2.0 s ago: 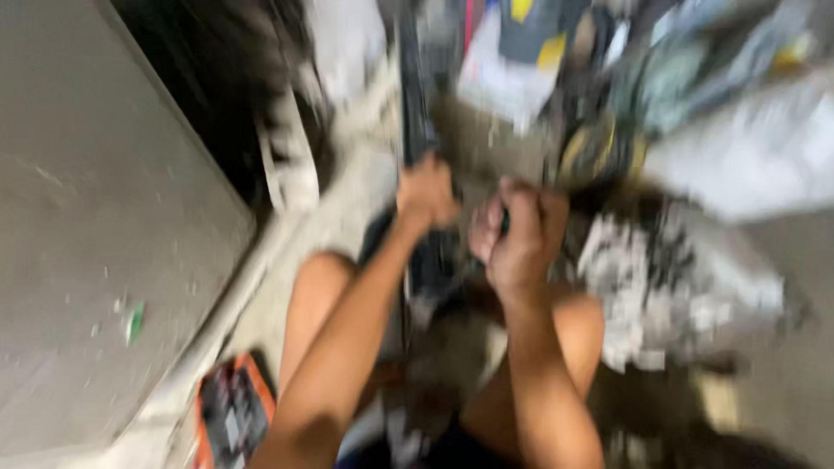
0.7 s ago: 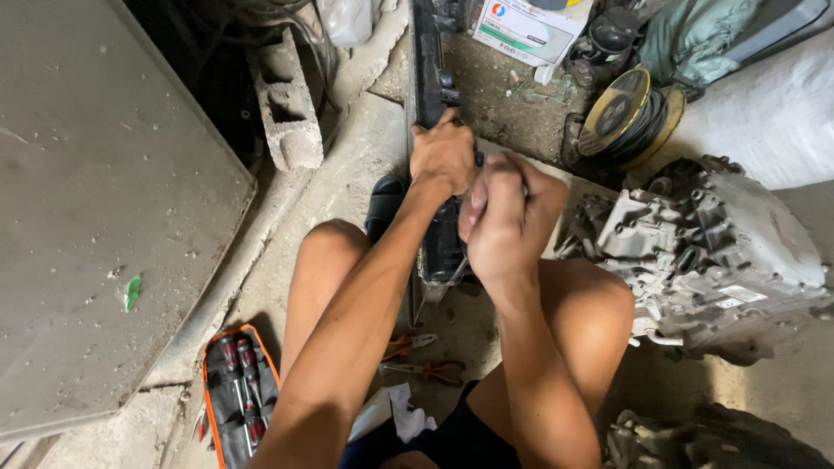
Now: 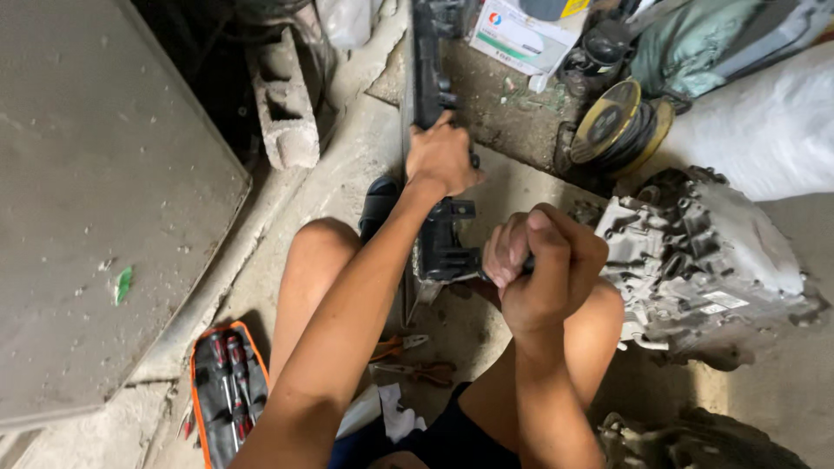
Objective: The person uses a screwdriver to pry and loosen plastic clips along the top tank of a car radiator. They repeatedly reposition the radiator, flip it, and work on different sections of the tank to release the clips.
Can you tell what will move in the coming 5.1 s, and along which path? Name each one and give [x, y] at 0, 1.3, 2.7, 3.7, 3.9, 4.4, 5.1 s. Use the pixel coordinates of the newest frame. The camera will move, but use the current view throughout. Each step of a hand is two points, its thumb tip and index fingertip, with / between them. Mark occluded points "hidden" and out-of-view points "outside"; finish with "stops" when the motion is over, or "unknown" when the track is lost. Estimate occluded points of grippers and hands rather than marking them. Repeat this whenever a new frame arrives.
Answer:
black and red screwdriver: [506, 268] [475, 236] [476, 241] [492, 235] [483, 252] [472, 241] [481, 272]
right hand: [540, 214]/[521, 256] [510, 161]/[491, 199] [522, 167]/[500, 204] [553, 166]/[524, 195] [527, 193]/[503, 228] [520, 163]/[498, 200] [533, 223]/[507, 252]

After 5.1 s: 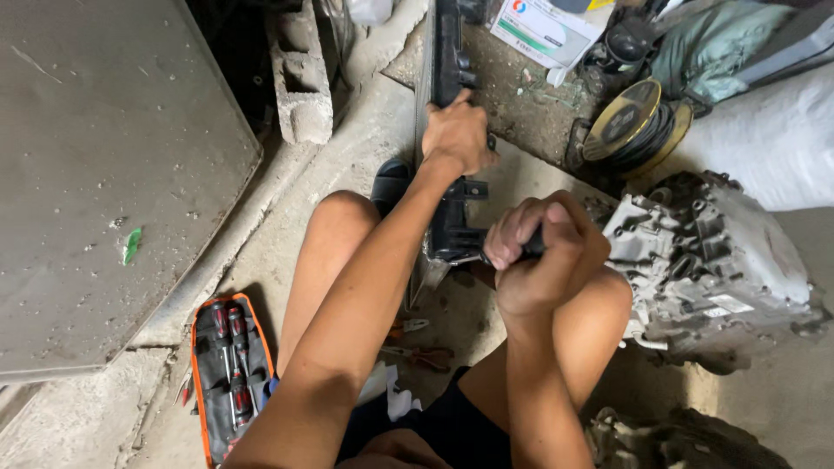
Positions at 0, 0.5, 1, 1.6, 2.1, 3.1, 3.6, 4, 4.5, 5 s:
car radiator with black plastic tank: [444, 94] [442, 97] [443, 96] [445, 97] [442, 96] [451, 102] [449, 102] [453, 112] [454, 101] [451, 101]
black and red screwdriver: [502, 253] [505, 249] [470, 261] [472, 217] [498, 236] [478, 226] [465, 213] [504, 205] [493, 228] [478, 215]
left hand: [495, 162]/[474, 132] [497, 167]/[476, 137] [496, 163]/[477, 133] [480, 133]/[479, 129] [496, 158]/[479, 117] [502, 164]/[489, 131] [494, 140]/[488, 132] [504, 142]/[494, 116] [502, 164]/[491, 130] [491, 154]/[487, 130]
right hand: [560, 206]/[530, 235] [593, 203]/[544, 240] [526, 216]/[497, 246] [512, 138]/[492, 173] [599, 171]/[555, 212] [532, 162]/[508, 205] [511, 128]/[486, 172] [583, 134]/[537, 171] [572, 161]/[537, 211] [531, 122]/[507, 169]

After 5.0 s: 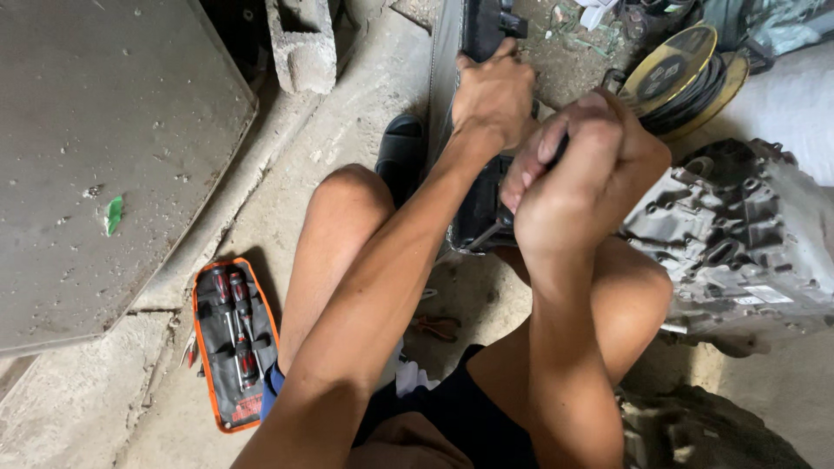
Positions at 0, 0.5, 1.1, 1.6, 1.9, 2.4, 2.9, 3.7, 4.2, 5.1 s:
car radiator with black plastic tank: [477, 50] [477, 47] [477, 48] [476, 48] [475, 49] [476, 47] [460, 100] [477, 49] [481, 49] [471, 49]
black and red screwdriver: [513, 208] [549, 212] [524, 222] [512, 210] [512, 207] [512, 201] [547, 193] [520, 212] [527, 199] [551, 223]
left hand: [520, 117]/[518, 87] [533, 129]/[519, 75] [531, 132]/[519, 89] [531, 125]/[516, 94] [534, 121]/[519, 84] [510, 100]/[516, 85] [535, 133]/[535, 95] [531, 130]/[522, 85] [519, 114]/[521, 86] [529, 132]/[515, 82]
right hand: [594, 94]/[555, 153] [672, 121]/[608, 186] [625, 129]/[570, 191] [603, 106]/[553, 170] [604, 99]/[550, 167] [604, 87]/[552, 151] [657, 108]/[599, 147] [629, 112]/[571, 173] [621, 78]/[572, 137] [674, 144]/[612, 200]

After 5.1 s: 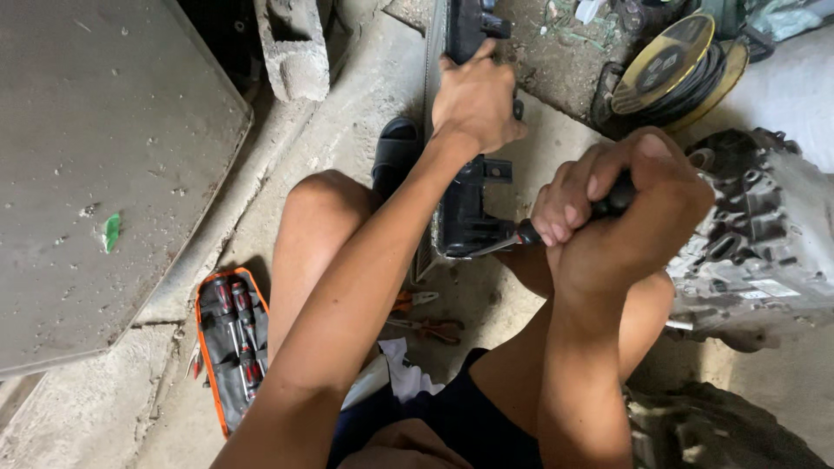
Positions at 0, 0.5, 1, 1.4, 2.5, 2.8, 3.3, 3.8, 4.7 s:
car radiator with black plastic tank: [460, 52] [460, 50] [470, 50] [456, 29] [433, 84] [434, 92] [451, 103] [447, 115] [471, 145]
black and red screwdriver: [541, 229] [607, 250] outside [631, 149] [607, 117] [610, 107] [595, 96] [558, 131] [609, 151]
left hand: [523, 133]/[506, 83] [519, 134]/[494, 90] [512, 73]/[494, 13] [488, 51]/[419, 25] [452, 51]/[422, 33] [447, 59]/[416, 32] [422, 88]/[404, 56] [398, 124]/[381, 90] [395, 124]/[419, 86]
right hand: [661, 146]/[602, 204] [772, 195]/[670, 227] [815, 134]/[762, 209] [610, 140]/[610, 152] [598, 109]/[601, 124] [600, 101]/[602, 110] [582, 92]/[588, 98] [559, 62]/[547, 68] [591, 110]/[584, 139]

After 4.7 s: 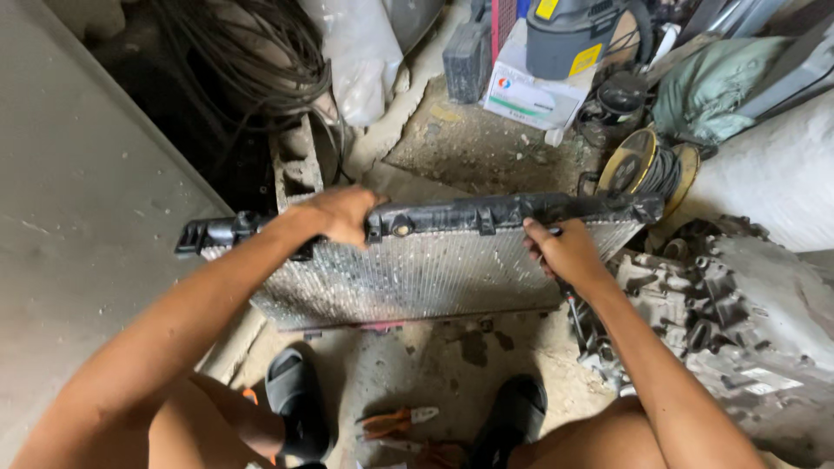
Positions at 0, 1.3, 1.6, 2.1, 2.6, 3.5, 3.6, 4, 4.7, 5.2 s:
car radiator with black plastic tank: [430, 261] [413, 265] [450, 260] [449, 259] [449, 259] [419, 266] [420, 263] [431, 275] [423, 264] [447, 258]
black and red screwdriver: [553, 254] [364, 214] [375, 209] [377, 222] [371, 223] [348, 200] [364, 205] [394, 247] [374, 245] [342, 219]
left hand: [362, 251]/[385, 220] [343, 192]/[322, 218] [338, 193]/[317, 229] [335, 196]/[329, 225] [348, 209]/[327, 243] [352, 205]/[336, 228] [348, 207]/[338, 236] [347, 212]/[326, 240] [349, 213]/[334, 247] [343, 206]/[327, 235]
right hand: [527, 223]/[530, 246] [388, 146]/[391, 187] [407, 170]/[402, 206] [420, 190]/[410, 220] [418, 169]/[409, 199] [337, 150]/[350, 178] [357, 182]/[377, 194] [397, 263]/[409, 240] [376, 260]/[372, 237] [373, 169]/[372, 211]

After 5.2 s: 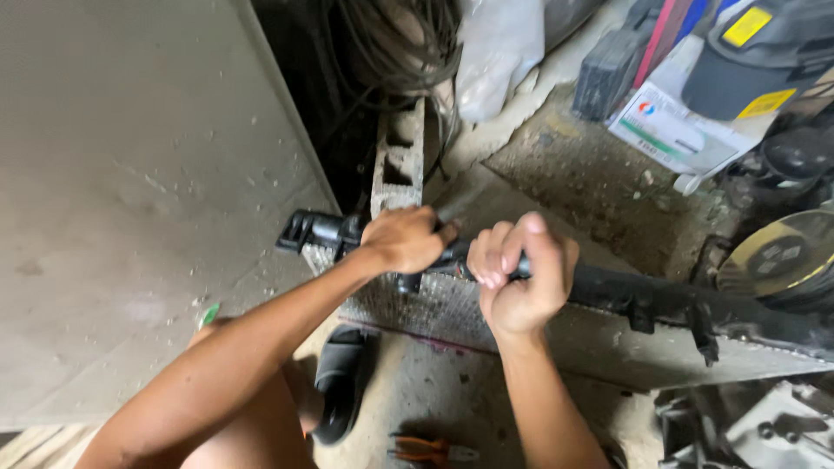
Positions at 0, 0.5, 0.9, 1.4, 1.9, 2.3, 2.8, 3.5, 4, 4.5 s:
car radiator with black plastic tank: [560, 319] [556, 324] [556, 339] [574, 334] [558, 341] [563, 334] [562, 341] [552, 349] [519, 323] [540, 330]
black and red screwdriver: [476, 266] [490, 260] [493, 278] [510, 264] [493, 280] [492, 262] [491, 280] [485, 291] [516, 285] [495, 289]
left hand: [455, 225]/[425, 247] [449, 229]/[415, 264] [449, 227]/[418, 252] [448, 232]/[420, 248] [452, 232]/[421, 255] [452, 238]/[424, 258] [452, 236]/[419, 260] [454, 233]/[424, 256] [458, 234]/[427, 248] [457, 232]/[431, 238]
right hand: [536, 218]/[514, 265] [556, 209]/[531, 248] [584, 253]/[552, 284] [595, 213]/[570, 254] [578, 250]/[549, 285] [579, 204]/[555, 240] [574, 236]/[550, 275] [546, 271]/[528, 281] [629, 252]/[592, 283] [589, 256]/[561, 287]

